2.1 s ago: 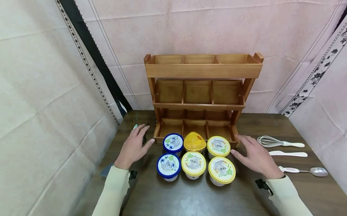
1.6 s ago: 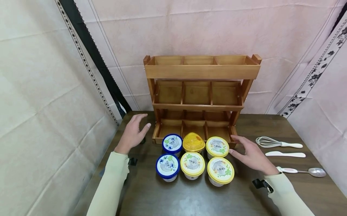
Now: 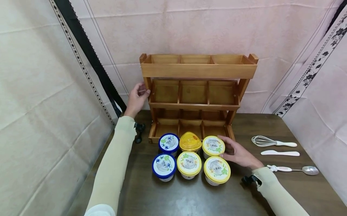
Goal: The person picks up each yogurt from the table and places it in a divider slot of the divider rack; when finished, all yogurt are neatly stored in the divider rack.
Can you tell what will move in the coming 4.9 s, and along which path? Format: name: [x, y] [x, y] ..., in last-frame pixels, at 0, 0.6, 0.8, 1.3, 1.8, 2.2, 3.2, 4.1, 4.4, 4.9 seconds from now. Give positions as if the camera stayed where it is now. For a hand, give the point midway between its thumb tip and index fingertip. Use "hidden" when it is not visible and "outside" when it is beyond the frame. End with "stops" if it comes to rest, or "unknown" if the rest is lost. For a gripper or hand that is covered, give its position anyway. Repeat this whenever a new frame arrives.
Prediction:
yogurt cup with flat yellow-rimmed lid: [213, 148] [217, 145] [218, 143] [218, 136] [220, 128] [219, 129] [218, 131] stops
right hand: [217, 146] [221, 143] [222, 141] [223, 134] [225, 126] [223, 126] [224, 128] [224, 141] [224, 151] [223, 161]

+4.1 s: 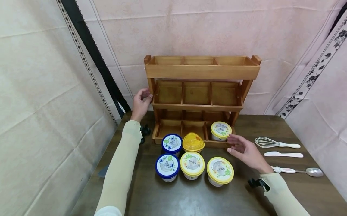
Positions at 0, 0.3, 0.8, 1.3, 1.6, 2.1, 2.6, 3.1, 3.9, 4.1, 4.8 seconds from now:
yogurt cup with flat yellow-rimmed lid: [220, 172] [220, 172] [220, 172] [220, 172] [220, 171] [222, 166] [220, 156] [215, 141] [210, 125] [206, 122] [198, 123]
right hand: [227, 142] [227, 151] [226, 161] [224, 169] [224, 169] [227, 164] [225, 153] [219, 139] [214, 123] [209, 122] [201, 122]

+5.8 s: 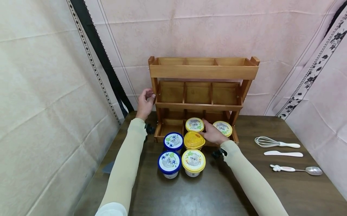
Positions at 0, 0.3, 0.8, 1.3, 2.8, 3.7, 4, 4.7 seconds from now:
yogurt cup with yellow domed lid: [194, 142] [194, 142] [194, 142] [194, 142] [195, 138] [187, 124] [183, 120] [173, 122]
right hand: [199, 125] [200, 125] [201, 125] [198, 130] [195, 134] [188, 119] [183, 116] [174, 118]

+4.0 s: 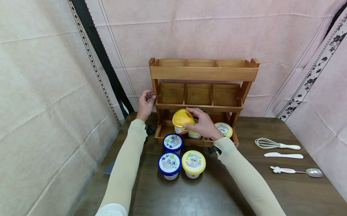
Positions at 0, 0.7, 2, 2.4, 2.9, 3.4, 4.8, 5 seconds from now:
yogurt cup with yellow domed lid: [183, 121] [174, 123] [171, 125] stops
right hand: [183, 117] [174, 119] [170, 122] [172, 120] [176, 121] [182, 125] [196, 148] [197, 151]

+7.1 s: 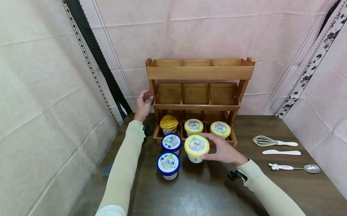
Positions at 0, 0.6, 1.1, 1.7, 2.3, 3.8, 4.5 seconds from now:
yogurt cup with flat yellow-rimmed lid: [196, 148] [202, 128] [215, 108] [222, 93] stops
right hand: [199, 146] [206, 126] [219, 106] [226, 92] [227, 92] [221, 108] [199, 122]

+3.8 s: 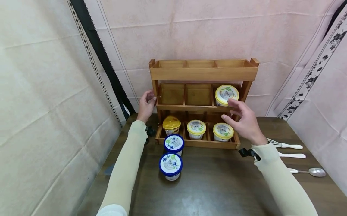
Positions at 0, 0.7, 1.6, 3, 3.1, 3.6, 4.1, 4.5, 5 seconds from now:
yogurt cup with blue-rimmed lid: [174, 145] [174, 145] [174, 145] [174, 142] [174, 141] [175, 134] [181, 123] [190, 111] [197, 96]
right hand: [224, 109] [201, 123] [179, 136] [176, 141] [176, 139] [178, 133] [184, 122] [192, 109] [200, 95]

